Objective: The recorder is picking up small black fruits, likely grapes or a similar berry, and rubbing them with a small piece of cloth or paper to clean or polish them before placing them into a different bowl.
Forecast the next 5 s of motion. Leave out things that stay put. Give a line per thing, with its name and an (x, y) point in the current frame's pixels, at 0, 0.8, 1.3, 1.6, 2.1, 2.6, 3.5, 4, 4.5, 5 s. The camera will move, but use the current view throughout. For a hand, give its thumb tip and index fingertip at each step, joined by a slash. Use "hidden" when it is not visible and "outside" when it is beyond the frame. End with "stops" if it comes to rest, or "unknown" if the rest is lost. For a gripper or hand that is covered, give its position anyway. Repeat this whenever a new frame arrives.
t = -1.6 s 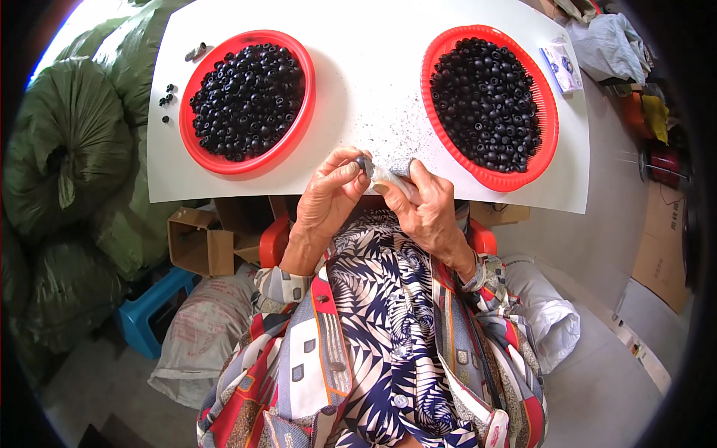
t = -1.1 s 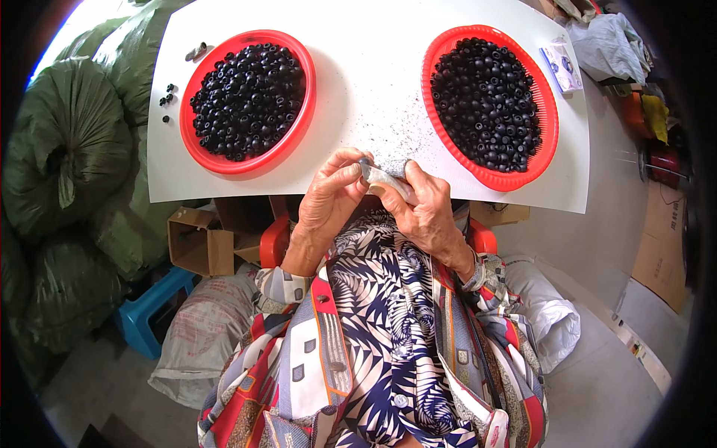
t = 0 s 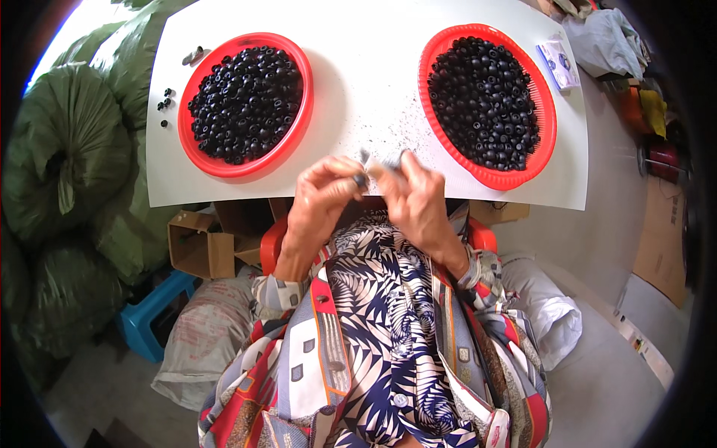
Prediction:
small blade with cloth-wrapped handle: (382, 167) (395, 173) (399, 176) (398, 177) (395, 184) (395, 185) (402, 184) (407, 180) (393, 183) (392, 182)
small black bead: hidden hidden hidden hidden hidden hidden (388, 154) (372, 164) stops
left hand: (359, 192)/(360, 181) (347, 172)/(356, 153) (305, 143)/(313, 131) (252, 108)/(245, 95) (459, 107)/(469, 95) (475, 101)/(492, 94) (386, 161)/(392, 146) (359, 169)/(364, 152) (359, 172)/(364, 156) (358, 175)/(360, 157)
right hand: (379, 172)/(382, 166) (395, 176)/(413, 188) (393, 181)/(410, 190) (391, 183)/(404, 184) (384, 192)/(403, 188) (385, 193)/(402, 188) (392, 188)/(407, 189) (398, 187)/(419, 188) (384, 197)/(400, 190) (381, 195)/(405, 188)

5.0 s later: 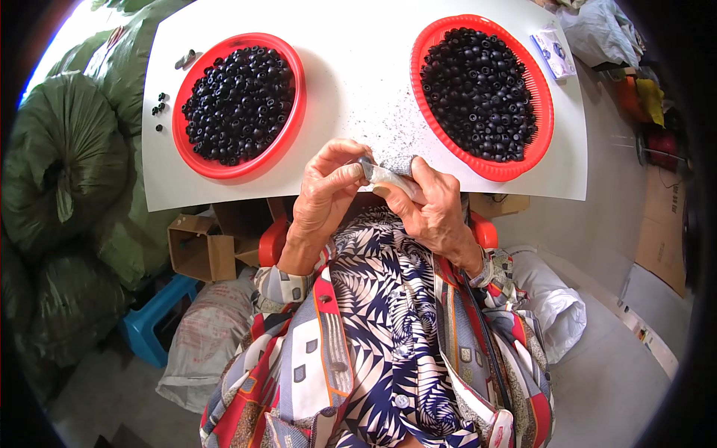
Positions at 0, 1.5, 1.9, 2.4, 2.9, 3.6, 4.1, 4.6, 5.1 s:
left hand: (354, 171)/(356, 152) (344, 160)/(350, 151) (346, 163)/(354, 151) (350, 166)/(357, 154) (347, 164)/(358, 156) (342, 166)/(353, 158) stops
right hand: (378, 191)/(403, 183) (389, 184)/(389, 177) (390, 180)/(390, 173) (380, 193)/(376, 179) (375, 193)/(382, 186) (370, 191)/(396, 187) stops

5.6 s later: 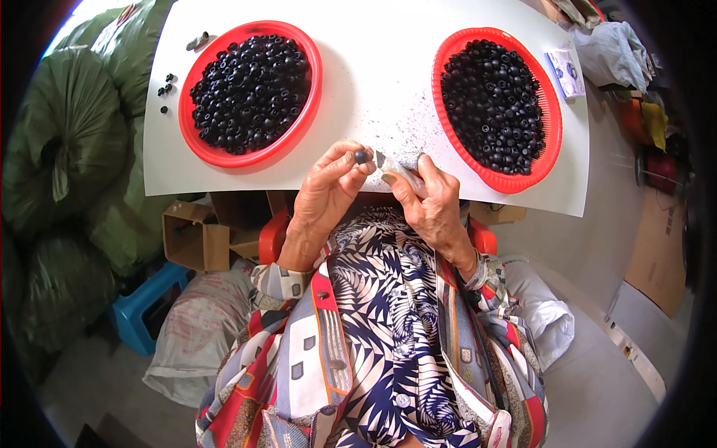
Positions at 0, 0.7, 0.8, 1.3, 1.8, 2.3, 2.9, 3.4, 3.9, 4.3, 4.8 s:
small blade with cloth-wrapped handle: (395, 170) (399, 173) (401, 175) (414, 183) (408, 188) (395, 188) (396, 190) (403, 189) (415, 179) (412, 175) (408, 177)
small black bead: hidden hidden hidden hidden hidden hidden (496, 108) (365, 131) (366, 155) (372, 159) (373, 161)
left hand: (345, 157)/(355, 148) (353, 157)/(368, 148) (354, 157)/(366, 147) (241, 109)/(240, 96) (341, 84)/(347, 72) (494, 112)/(498, 97) (482, 105)/(495, 97) (347, 132)/(361, 120) (351, 155)/(363, 145) (364, 159)/(372, 147) (363, 165)/(366, 151)
right hand: (387, 180)/(409, 179) (395, 180)/(414, 183) (396, 180)/(417, 186) (410, 189)/(423, 193) (395, 199)/(415, 197) (387, 196)/(404, 190) (386, 199)/(403, 194) (395, 199)/(400, 188) (409, 185)/(429, 194) (409, 180)/(430, 190) (400, 187)/(423, 186)

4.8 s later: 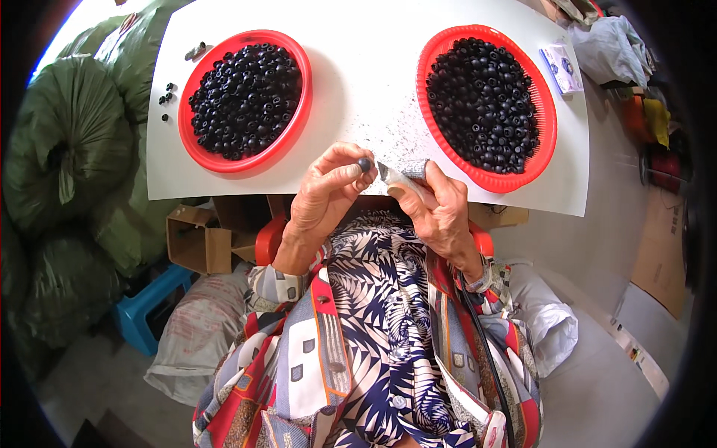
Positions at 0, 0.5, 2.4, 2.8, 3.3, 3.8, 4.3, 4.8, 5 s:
small blade with cloth-wrapped handle: (400, 179) (392, 182) (384, 151) (400, 171) (405, 174) (405, 176) (409, 174) (405, 174) (399, 174)
small black bead: (364, 165) (371, 167) (333, 171) (347, 165) (360, 160) (333, 157) (195, 121) hidden hidden
left hand: (354, 169)/(357, 154) (359, 168)/(366, 155) (324, 174)/(325, 172) (334, 166)/(342, 152) (347, 163)/(363, 148) (319, 155)/(326, 144) (190, 127)/(187, 124) (280, 104)/(283, 92) (414, 116)/(424, 101)
right hand: (391, 189)/(415, 188) (385, 194)/(410, 190) (381, 155)/(407, 169) (397, 174)/(422, 191) (399, 176)/(417, 191) (401, 177)/(423, 192) (404, 179)/(417, 190) (399, 181)/(414, 188) (395, 177)/(411, 183)

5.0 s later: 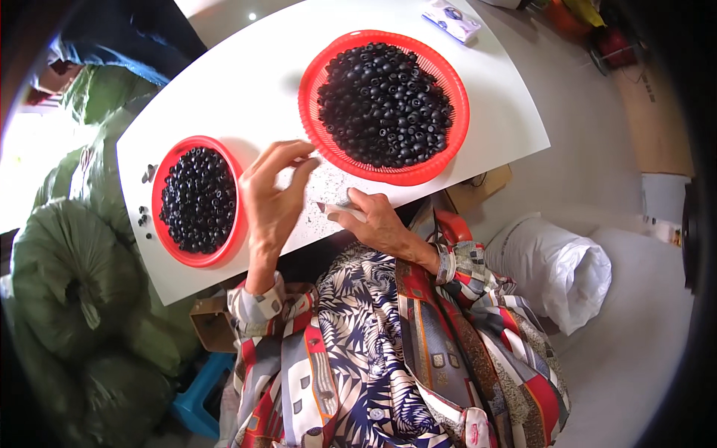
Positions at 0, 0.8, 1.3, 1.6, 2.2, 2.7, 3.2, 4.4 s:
small blade with cloth-wrapped handle: (337, 209) (332, 212) (341, 205) (341, 205) (333, 214) (323, 227) (318, 228) (314, 224)
small black bead: hidden hidden (314, 189) (294, 215) (288, 223) (295, 223) (297, 224) (289, 222)
left hand: (310, 161)/(310, 144) (364, 118)/(376, 99) (307, 196)/(310, 180) (286, 221)/(290, 203) (283, 229)/(285, 215) (290, 231)/(288, 214) (292, 231)/(288, 217) (288, 228)/(282, 218)
right hand: (333, 215)/(354, 211) (323, 224)/(342, 212) (332, 215)/(350, 211) (335, 213)/(354, 210) (330, 222)/(356, 218) (315, 244)/(339, 229) (315, 243)/(335, 228) (309, 239)/(330, 227)

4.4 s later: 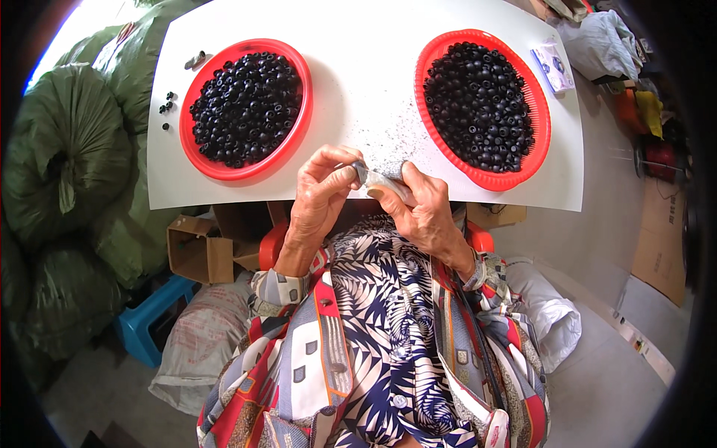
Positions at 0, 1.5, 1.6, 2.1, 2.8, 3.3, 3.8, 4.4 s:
small blade with cloth-wrapped handle: (384, 181) (419, 179) (417, 179) (401, 181) (398, 177) (408, 177) (410, 175) (401, 173)
small black bead: hidden hidden hidden hidden hidden (427, 142) (361, 160) (365, 160)
left hand: (353, 174)/(351, 160) (241, 130)/(241, 121) (211, 122)/(207, 114) (333, 94)/(337, 83) (450, 115)/(463, 97) (425, 155)/(425, 118) (348, 161)/(354, 150) (350, 163)/(360, 150)
right hand: (373, 194)/(397, 192) (411, 183)/(431, 199) (410, 184)/(426, 197) (405, 185)/(416, 191) (394, 180)/(406, 187) (399, 181)/(413, 191) (405, 179)/(425, 194) (392, 186)/(415, 180)

